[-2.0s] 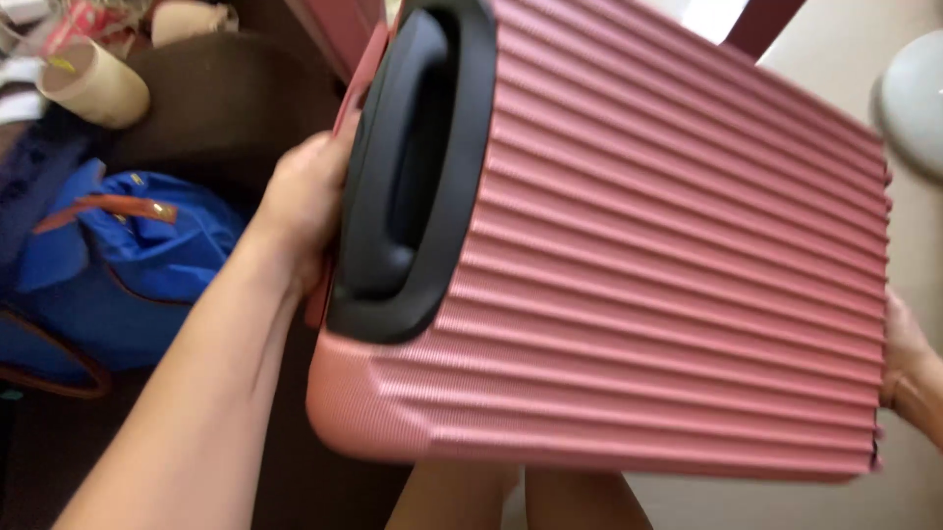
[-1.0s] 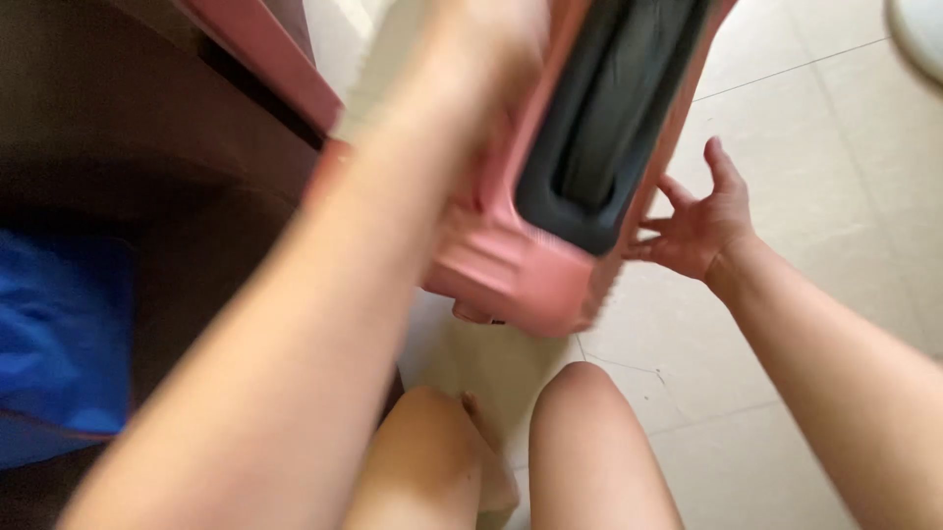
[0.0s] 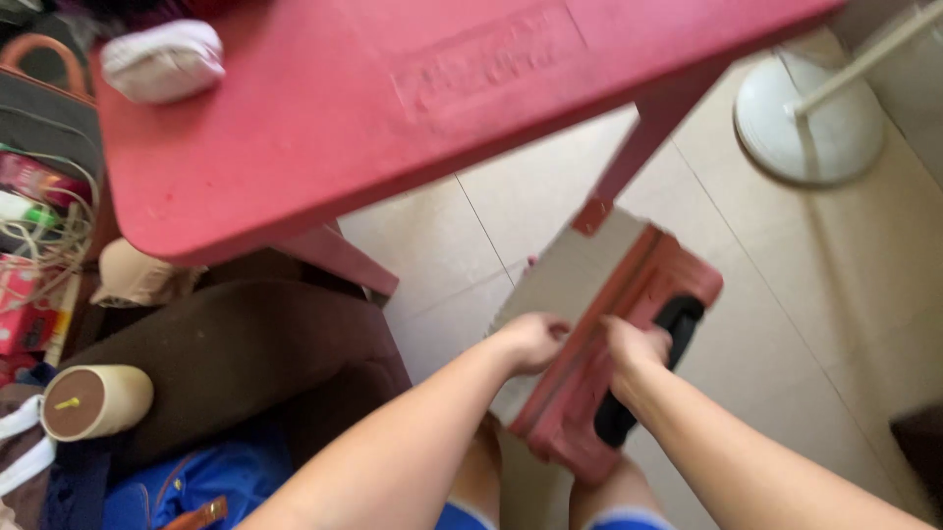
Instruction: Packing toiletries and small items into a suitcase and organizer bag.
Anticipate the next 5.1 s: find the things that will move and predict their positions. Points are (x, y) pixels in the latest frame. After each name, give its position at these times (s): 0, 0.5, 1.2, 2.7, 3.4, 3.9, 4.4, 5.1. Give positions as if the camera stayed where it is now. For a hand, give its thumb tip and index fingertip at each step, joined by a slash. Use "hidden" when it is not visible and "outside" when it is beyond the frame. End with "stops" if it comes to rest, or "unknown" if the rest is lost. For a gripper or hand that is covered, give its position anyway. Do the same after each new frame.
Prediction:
pink and silver ribbed suitcase: (607, 336) (663, 284) (733, 215) hidden hidden hidden hidden hidden
left hand: (564, 353)/(566, 331) (580, 332)/(573, 267) (712, 342)/(700, 304) (67, 95)/outside (1, 277)/outside (38, 281)/(32, 269) (37, 276)/(32, 265) (52, 284)/(50, 275)
right hand: (617, 320)/(650, 328) (707, 257)/(716, 255) (759, 192)/(809, 138) outside outside outside outside outside

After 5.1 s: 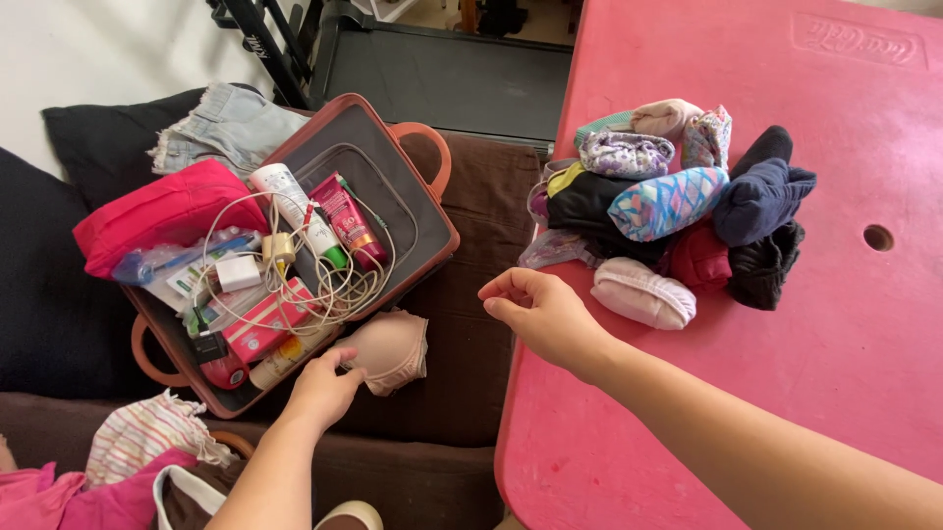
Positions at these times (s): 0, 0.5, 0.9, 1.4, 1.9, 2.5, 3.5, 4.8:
small open pink case with gray lining: (292, 253) (292, 253) (279, 228) (294, 243) (298, 230) (306, 230) (391, 178) (927, 304)
left hand: (362, 371)/(351, 349) (305, 326)/(298, 318) (223, 317)/(221, 316) (205, 330)/(197, 325) (203, 309)/(165, 352) (188, 305)/(195, 326) (131, 239)/(145, 251) (697, 149)/(646, 160)
right hand: (488, 306)/(484, 300) (447, 244)/(443, 242) (439, 208)/(439, 205) (437, 193)/(438, 190) (431, 187)/(429, 187) (446, 176)/(443, 163) (591, 147)/(562, 101) outside

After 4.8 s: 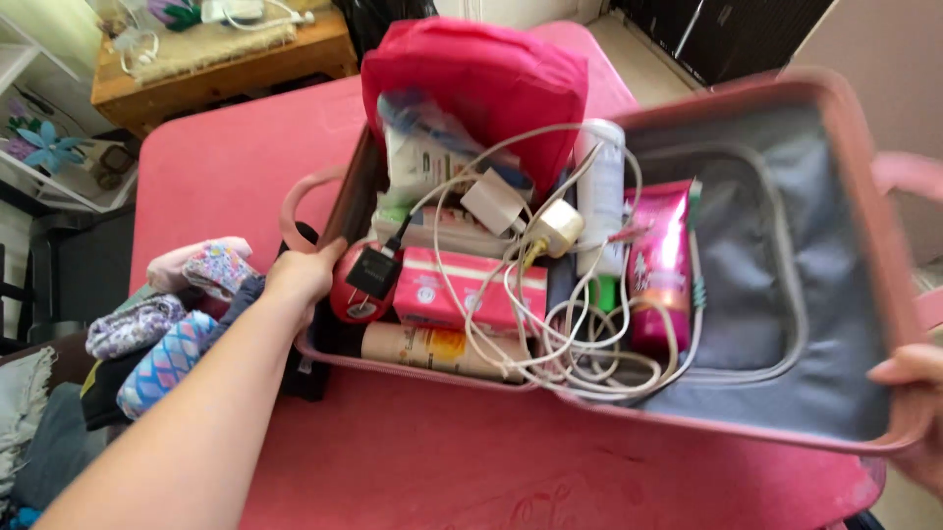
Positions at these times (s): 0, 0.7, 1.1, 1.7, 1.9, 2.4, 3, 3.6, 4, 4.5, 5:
tangle of white cables and chargers: (545, 272) (565, 272) (580, 267) (366, 276) (227, 401) (159, 485) outside outside (286, 528) outside outside
white bottle with green cap: (600, 209) (600, 209) (600, 209) (600, 209) (600, 209) (600, 209) (600, 209) (600, 209) (600, 209) (600, 209) (647, 205)
left hand: (341, 241)/(320, 266) (589, 291)/(570, 185) (582, 291)/(584, 195) (390, 271)/(328, 202) (223, 409)/(190, 285) (149, 491)/(149, 387) outside outside/(72, 473) (298, 473)/(262, 431) (328, 493)/(277, 469) (368, 396)/(319, 358)
right hand: (927, 363)/(916, 360) (562, 363)/(609, 298) (588, 288)/(588, 252) (355, 212)/(301, 197) (163, 333)/(92, 344) (432, 425)/(436, 375) (252, 428)/(295, 354) (216, 370)/(224, 449) (371, 419)/(380, 420) (619, 285)/(642, 266) (629, 201)/(624, 204)

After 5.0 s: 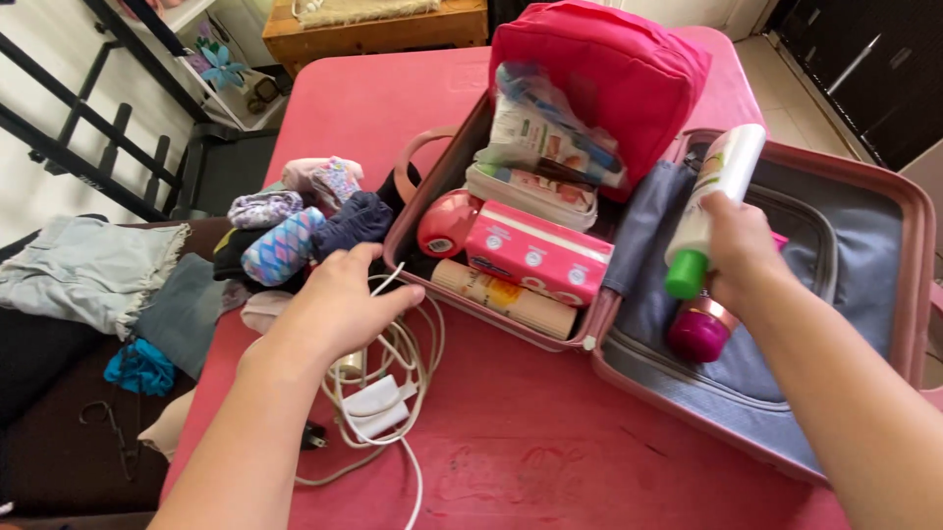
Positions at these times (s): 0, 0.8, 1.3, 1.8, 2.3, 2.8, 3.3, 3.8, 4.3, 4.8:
white bottle with green cap: (715, 203) (511, 379) stops
bright pink zippered organizer pouch: (604, 81) (604, 81) (616, 71) (828, 173) (607, 203) (574, 189) (625, 211) (715, 355) (646, 340) (634, 334)
left hand: (418, 295)/(384, 257) (427, 280)/(427, 263) (479, 182)/(457, 138) (683, 185)/(669, 215) (535, 181)/(515, 158) (545, 130)/(522, 103) (592, 194)/(627, 184) (598, 242)/(624, 225) (519, 244)/(523, 233) (482, 278)/(475, 274)
right hand: (698, 197)/(692, 202) (624, 78)/outside (666, 21)/outside outside (685, 284)/(681, 255) (500, 342)/(577, 186) (652, 215)/(647, 180) (589, 232)/(619, 224) (533, 226)/(539, 220) (643, 162)/(652, 130)

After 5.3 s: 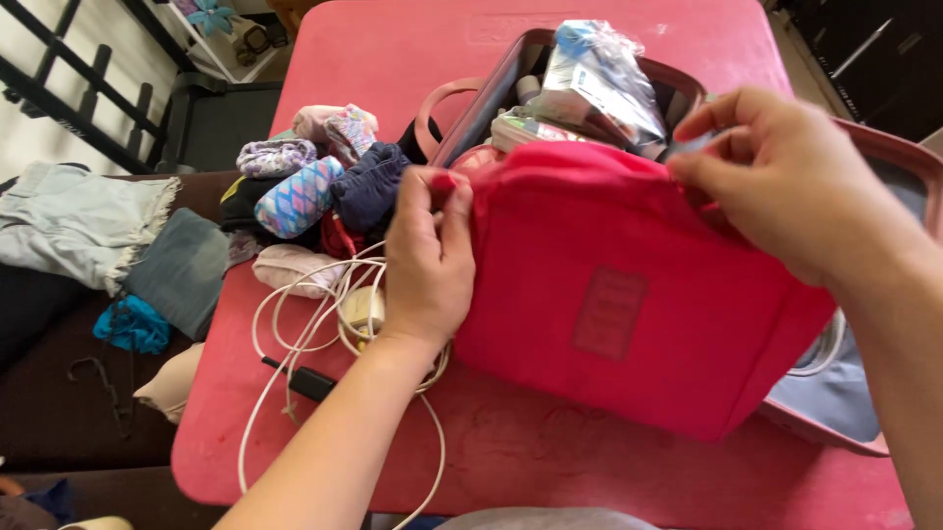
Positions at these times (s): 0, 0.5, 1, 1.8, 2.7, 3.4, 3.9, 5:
bright pink zippered organizer pouch: (626, 291) (569, 267) (559, 273) (558, 290) (581, 299) (596, 280) (594, 299) (559, 364)
small spray bottle and lipsticks bunch: hidden hidden hidden hidden (566, 326) hidden hidden (531, 393)
left hand: (463, 184)/(455, 187) (392, 177)/(388, 152) (369, 203)/(332, 159) (552, 319)/(546, 300) (429, 271)/(451, 260) (418, 277)/(429, 289) (415, 212)/(442, 210) (481, 380)/(525, 348)
right hand: (680, 171)/(686, 148) (612, 166)/(602, 153) (748, 214)/(738, 207) (666, 283)/(629, 266) (660, 370)/(684, 185) (440, 358)/(466, 280) (468, 321)/(449, 247) (560, 417)/(523, 370)

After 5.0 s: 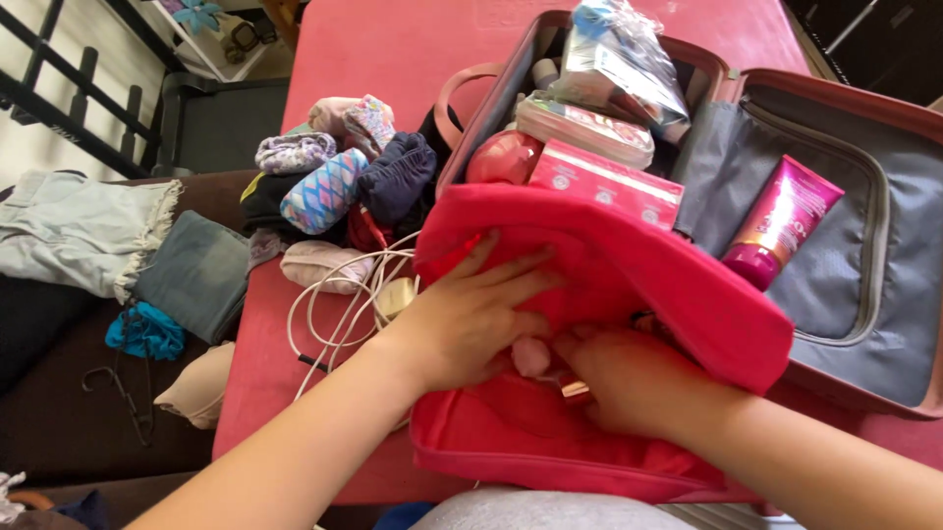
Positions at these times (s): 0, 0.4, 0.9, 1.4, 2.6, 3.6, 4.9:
bright pink zippered organizer pouch: (589, 339) (585, 296) (604, 284) (604, 284) (526, 210) (545, 243) (644, 279)
small spray bottle and lipsticks bunch: (557, 371) (649, 255) (579, 267) (429, 266) (221, 24) (395, 54) (399, 99)
left hand: (505, 361)/(548, 326) (514, 356)/(510, 339) (521, 209)/(518, 252) (472, 224)/(470, 215) (242, 2)/(233, 3) (393, 85)/(398, 28) (560, 288)/(610, 128)
right hand: (585, 394)/(544, 349) (662, 311)/(683, 307) (602, 238)/(566, 246) (480, 261)/(442, 238) (489, 172)/(523, 169) (512, 213)/(551, 206) (659, 291)/(666, 275)

